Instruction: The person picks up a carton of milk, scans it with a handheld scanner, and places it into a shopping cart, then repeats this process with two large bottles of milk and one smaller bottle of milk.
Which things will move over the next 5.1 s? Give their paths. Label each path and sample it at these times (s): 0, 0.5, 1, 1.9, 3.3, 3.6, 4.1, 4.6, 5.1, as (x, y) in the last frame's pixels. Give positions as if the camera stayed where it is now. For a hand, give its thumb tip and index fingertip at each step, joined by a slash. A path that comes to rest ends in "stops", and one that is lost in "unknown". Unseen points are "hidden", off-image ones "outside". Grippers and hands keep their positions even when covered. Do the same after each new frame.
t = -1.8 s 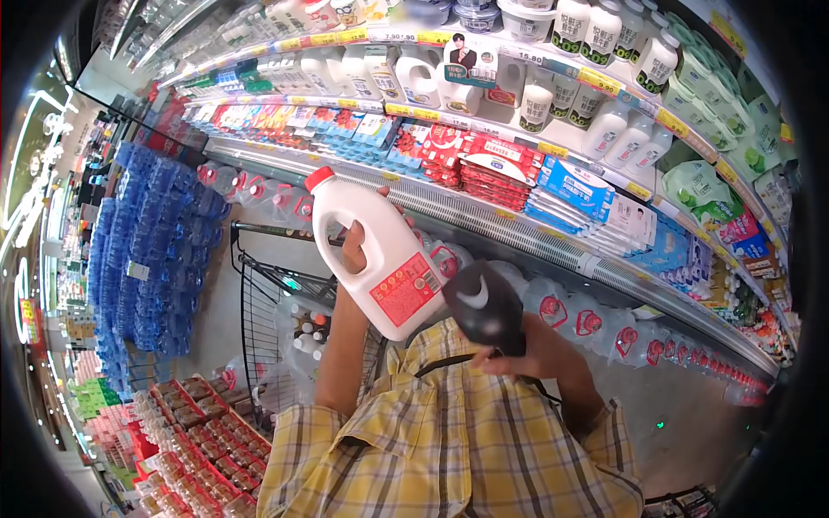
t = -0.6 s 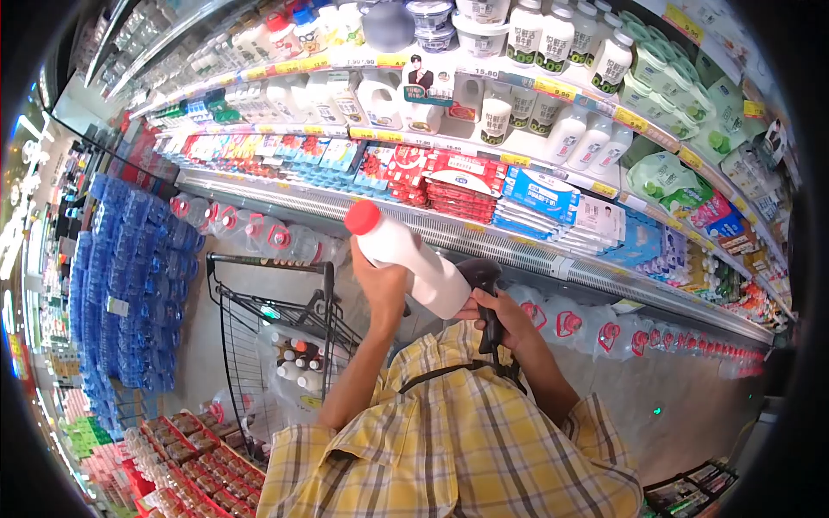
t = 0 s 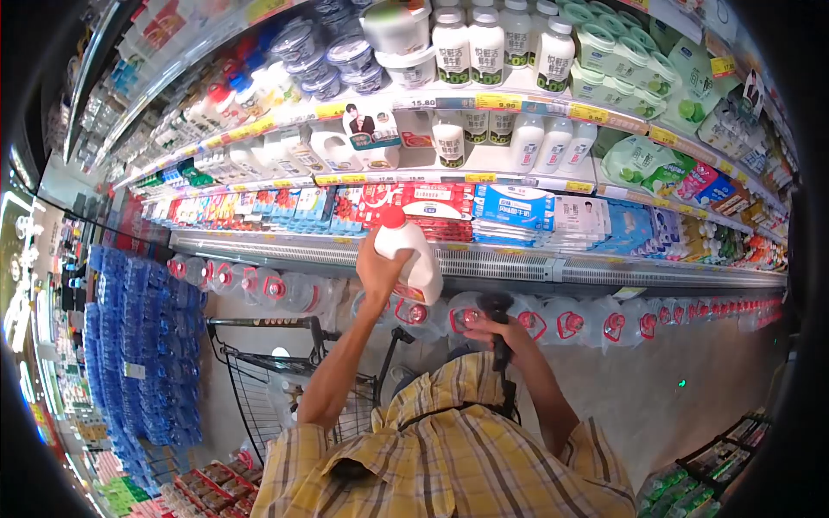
large white milk jug with red cap: (408, 256) (408, 178) (417, 155) (414, 138) (415, 146) (415, 146) (415, 144) (408, 145) (408, 145)
black handheld barcode scanner: (497, 322) (542, 367) (542, 367) (537, 359) (536, 357) (538, 358) (537, 355) (523, 342) (480, 351)
black wire shopping cart: (285, 391) (285, 391) (285, 391) (285, 391) (285, 391) (285, 391) (285, 391) (285, 391) (290, 417)
left hand: (410, 252)/(384, 229) (414, 175)/(394, 162) (418, 146)/(390, 145) (422, 130)/(391, 116) (415, 138)/(390, 115) (413, 140)/(388, 116) (413, 141)/(392, 113) (382, 305)/(370, 290) (344, 424)/(325, 425)
right hand: (482, 324)/(482, 318) (537, 359)/(531, 362) (536, 360)/(532, 363) (534, 353)/(529, 355) (533, 348)/(526, 349) (536, 350)/(527, 352) (533, 348)/(526, 349) (517, 335)/(512, 337) (467, 348)/(468, 348)

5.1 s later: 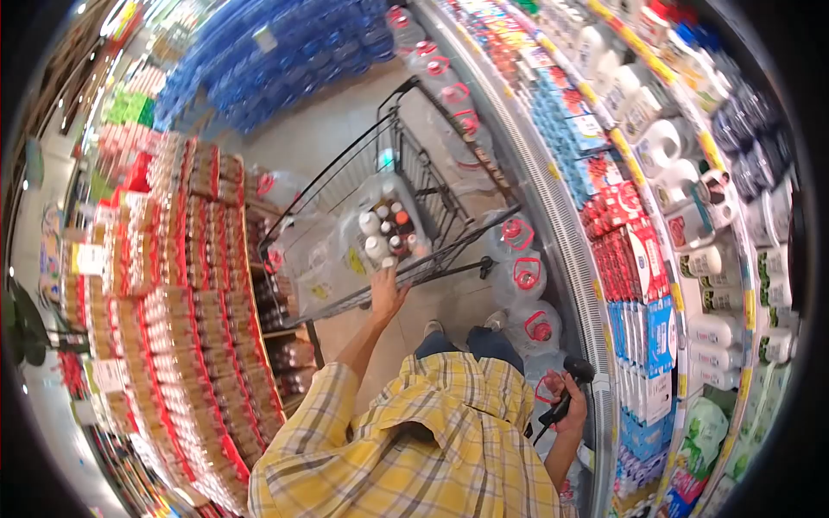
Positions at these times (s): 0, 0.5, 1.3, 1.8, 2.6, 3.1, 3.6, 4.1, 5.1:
black handheld barcode scanner: (569, 387) (497, 425) (482, 459) (478, 476) (522, 496) (524, 488) (520, 493) stops
black wire shopping cart: (373, 220) (301, 245) (324, 279) (354, 304) (381, 379) (389, 392) (400, 390) (413, 386) (433, 368)
left hand: (404, 281)/(392, 262) (398, 277)/(393, 278) (383, 311)/(376, 309) (378, 339)/(373, 335) (398, 397)/(388, 397) (410, 420)/(402, 420) (419, 428)/(412, 424) (430, 423)/(422, 418) (448, 416)/(438, 412)
right hand: (570, 376)/(564, 373) (498, 414)/(493, 413) (486, 452)/(482, 447) (480, 470)/(477, 465) (520, 492)/(519, 488) (523, 484)/(519, 478) (519, 488)/(516, 486) (519, 496)/(515, 492) (524, 494)/(520, 491)

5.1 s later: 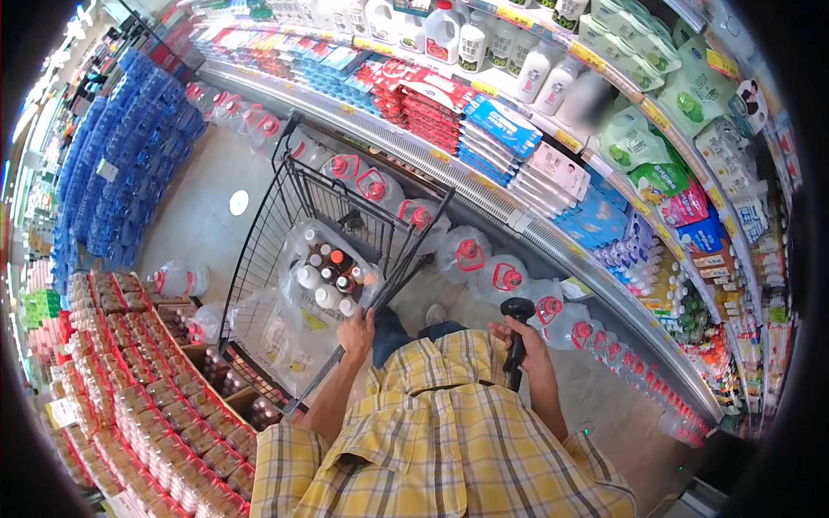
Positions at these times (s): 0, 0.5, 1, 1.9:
black handheld barcode scanner: (517, 326) (503, 326) (492, 326) (509, 296)
small white milk bottle: (326, 297) (326, 297) (318, 292) (284, 305)
left hand: (371, 310)/(364, 317) (377, 312)/(365, 308) (332, 308)/(312, 297) (304, 311)/(291, 307)
right hand: (511, 319)/(506, 322) (497, 317)/(493, 320) (484, 317)/(483, 321) (500, 292)/(500, 292)

